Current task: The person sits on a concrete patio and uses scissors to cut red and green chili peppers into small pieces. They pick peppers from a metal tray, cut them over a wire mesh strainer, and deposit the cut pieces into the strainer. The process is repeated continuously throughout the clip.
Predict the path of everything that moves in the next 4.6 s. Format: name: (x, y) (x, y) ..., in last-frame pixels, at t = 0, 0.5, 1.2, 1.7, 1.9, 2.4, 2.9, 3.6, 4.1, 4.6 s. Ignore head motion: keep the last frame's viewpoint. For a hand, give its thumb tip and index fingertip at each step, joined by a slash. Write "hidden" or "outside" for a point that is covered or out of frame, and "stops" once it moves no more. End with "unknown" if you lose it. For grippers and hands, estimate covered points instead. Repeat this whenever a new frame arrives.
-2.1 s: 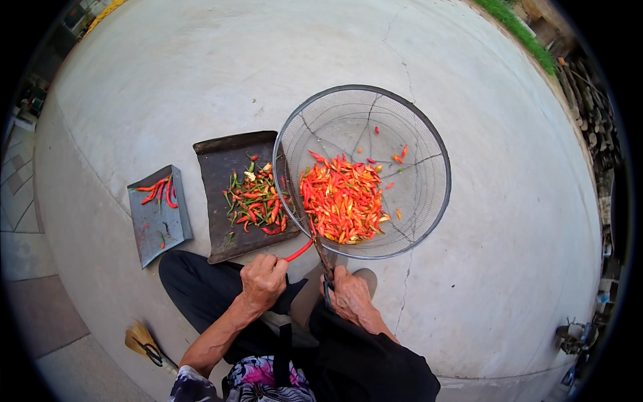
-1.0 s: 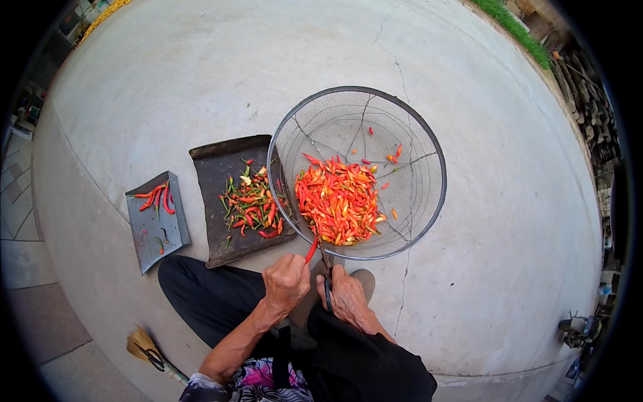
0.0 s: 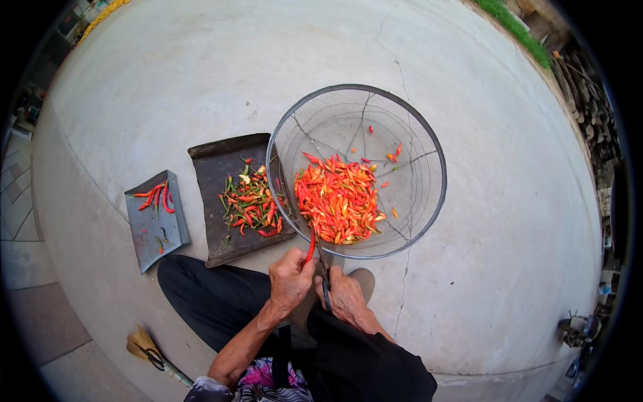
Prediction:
left hand: (315, 259)/(307, 261) (312, 256)/(306, 257) (310, 253)/(306, 254) (315, 259)/(312, 253) (314, 255)/(311, 249) (311, 259)/(311, 248) (313, 256)/(313, 241) (313, 255)/(313, 239) (320, 247)/(319, 234) (314, 250)/(317, 238)

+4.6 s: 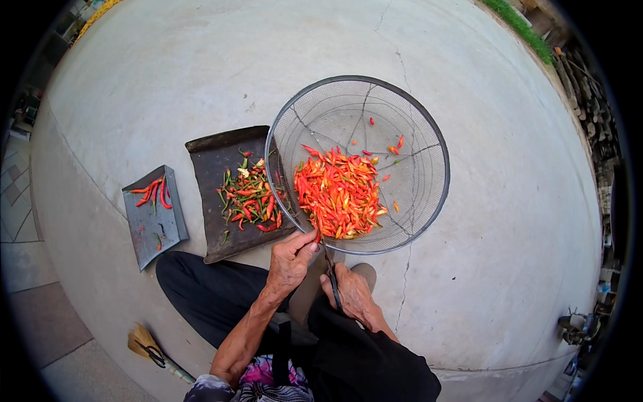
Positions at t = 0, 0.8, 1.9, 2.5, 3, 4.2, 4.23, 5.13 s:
dark metal scissors: (331, 268) (331, 269) (328, 269) (351, 252) (358, 250) (302, 257) (302, 257) (289, 262)
long curved red chili pepper: (163, 196) (163, 196) (163, 196) (163, 196) (166, 190) (256, 238) (259, 238) (255, 246)
left hand: (315, 245)/(317, 233) (315, 241)/(317, 234) (312, 236)/(313, 232) (255, 214)/(251, 208) (176, 207)/(175, 201) (276, 249)/(267, 223) (278, 250)/(270, 224) (264, 255)/(257, 237)
right hand: (323, 279)/(337, 277) (323, 278)/(337, 281) (321, 280)/(334, 280) (341, 263)/(346, 278) (347, 259)/(351, 272) (312, 283)/(326, 270) (312, 283)/(325, 270) (294, 283)/(307, 272)

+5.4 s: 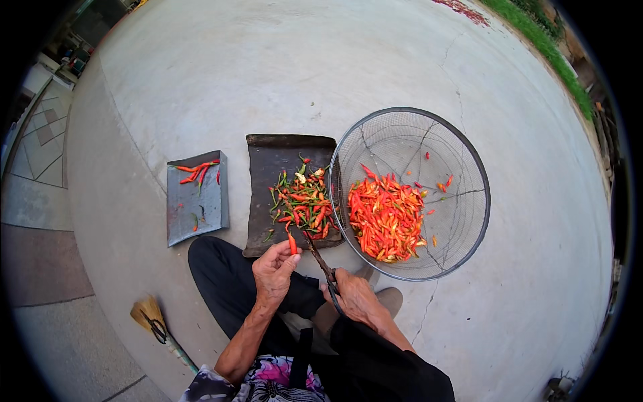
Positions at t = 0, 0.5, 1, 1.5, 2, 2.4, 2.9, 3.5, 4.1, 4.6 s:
dark metal scissors: (327, 270) (334, 269) (376, 272) (366, 278) (367, 277) (368, 277) (365, 279) (371, 282) (368, 280) (363, 281)
long curved red chili pepper: (292, 244) (316, 248) (358, 241) (362, 250) (361, 244) (365, 250) (360, 248) (361, 245) (364, 249) (355, 251)
left hand: (299, 256)/(294, 241) (321, 259)/(316, 242) (354, 252)/(356, 234) (359, 257)/(363, 243) (357, 253)/(358, 240) (360, 260)/(364, 243) (358, 255)/(358, 242) (355, 256)/(357, 238) (360, 261)/(362, 241) (353, 258)/(353, 246)
right hand: (323, 290)/(339, 283) (333, 293)/(348, 280) (365, 284)/(376, 283) (359, 292)/(376, 290) (358, 293)/(372, 292) (358, 291)/(373, 292) (356, 294)/(370, 293) (361, 293)/(375, 291) (358, 294)/(372, 294) (355, 295)/(371, 293)

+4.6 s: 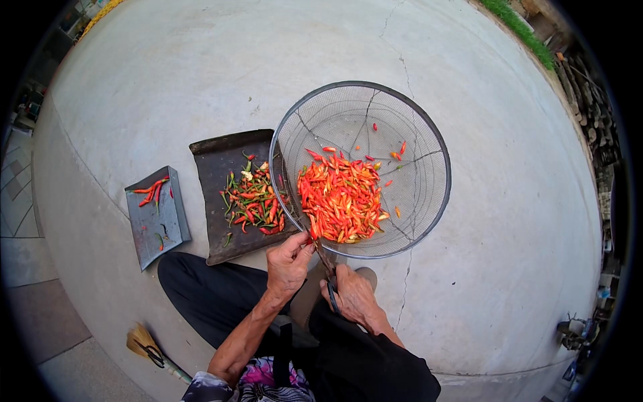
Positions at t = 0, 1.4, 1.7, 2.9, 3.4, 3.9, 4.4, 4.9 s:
dark metal scissors: (329, 267) (332, 270) (330, 267) (338, 266) (345, 260) (341, 266) (347, 252) (334, 270)
long curved red chili pepper: (310, 239) (312, 236) (314, 237) (319, 236) (325, 237) (322, 243) (315, 233) (259, 230)
left hand: (312, 247)/(310, 234) (313, 244)/(311, 233) (315, 246)/(314, 235) (322, 242)/(323, 236) (327, 245)/(328, 238) (327, 248)/(328, 235) (317, 243)/(320, 234) (262, 239)/(263, 231)
right hand: (323, 283)/(340, 278) (326, 284)/(341, 282) (325, 280)/(339, 276) (333, 278)/(349, 275) (339, 275)/(351, 279) (336, 279)/(351, 275) (346, 275)/(361, 268) (330, 284)/(343, 277)

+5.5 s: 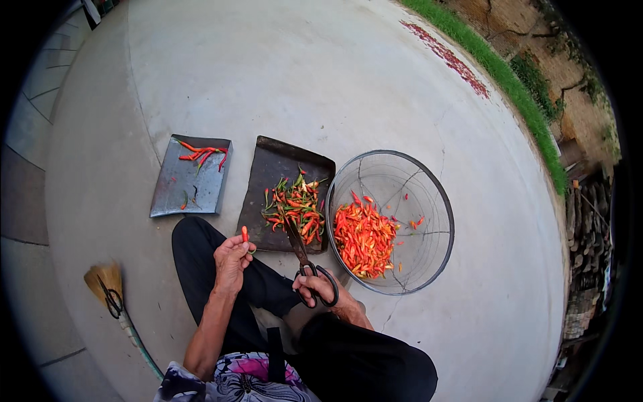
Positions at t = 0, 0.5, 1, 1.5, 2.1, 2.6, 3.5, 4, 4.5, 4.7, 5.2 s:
dark metal scissors: (303, 261) (335, 281) (341, 277) (363, 288) (352, 285) (352, 290) (347, 292) (361, 287) (361, 285) (354, 286) (355, 288)
long curved red chili pepper: (245, 235) (300, 239) (338, 244) (360, 257) (357, 260) (355, 258) hidden hidden hidden hidden hidden
red chili pepper with green stem: (205, 159) (205, 159) (205, 159) (205, 159) (205, 159) (205, 159) (205, 159) (205, 159) (205, 159) (205, 159) (210, 185)
hooked dark red chili pepper: (223, 160) (223, 160) (223, 160) (223, 160) (223, 160) (223, 160) (223, 160) (223, 160) (223, 160) (223, 160) (214, 177)
left hand: (247, 242)/(247, 238) (303, 250)/(298, 239) (338, 257)/(337, 249) (359, 260)/(359, 254) (358, 263)/(357, 259) (354, 258)/(354, 256) (347, 261)/(345, 265) (308, 232)/(307, 229) (206, 168)/(202, 166) (206, 169)/(202, 168) (207, 190)/(212, 197)
right hand: (302, 276)/(297, 287) (326, 290)/(334, 286) (333, 288)/(349, 285) (353, 293)/(354, 299) (343, 292)/(352, 293) (343, 295)/(347, 295) (341, 299)/(344, 299) (348, 294)/(350, 307) (351, 292)/(352, 304) (344, 294)/(346, 306) (344, 296)/(347, 308)

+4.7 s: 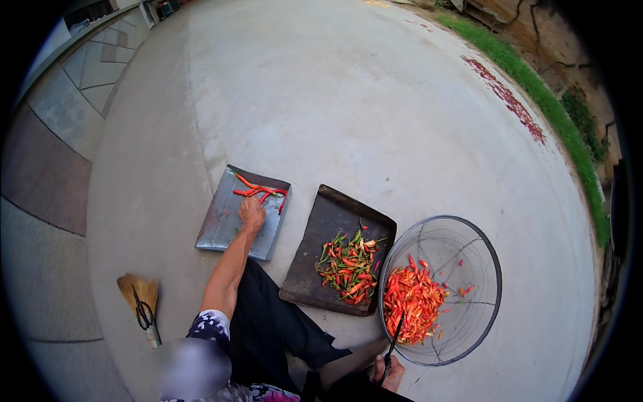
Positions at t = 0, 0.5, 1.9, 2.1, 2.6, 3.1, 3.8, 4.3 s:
dark metal scissors: (391, 350) (391, 353) (376, 357) (372, 355) (365, 349) (355, 338) stops
red chili pepper with green stem: (264, 197) (264, 228) (258, 230) (277, 246) (340, 315) (344, 326) (334, 320) (348, 324)
hooked dark red chili pepper: (283, 201) (269, 221) (274, 226) (272, 229) (277, 241) stops
left hand: (260, 205)/(256, 203) (259, 231)/(264, 238) (265, 236)/(259, 229) (278, 260)/(275, 247) (322, 326)/(334, 309) (322, 333)/(339, 320) (320, 331)/(327, 316) (335, 336)/(340, 318)
right hand: (379, 357)/(378, 367) (379, 359)/(379, 370) (367, 364)/(370, 371) (362, 363)/(369, 369) (357, 362)/(370, 361) (350, 355)/(365, 351) stops

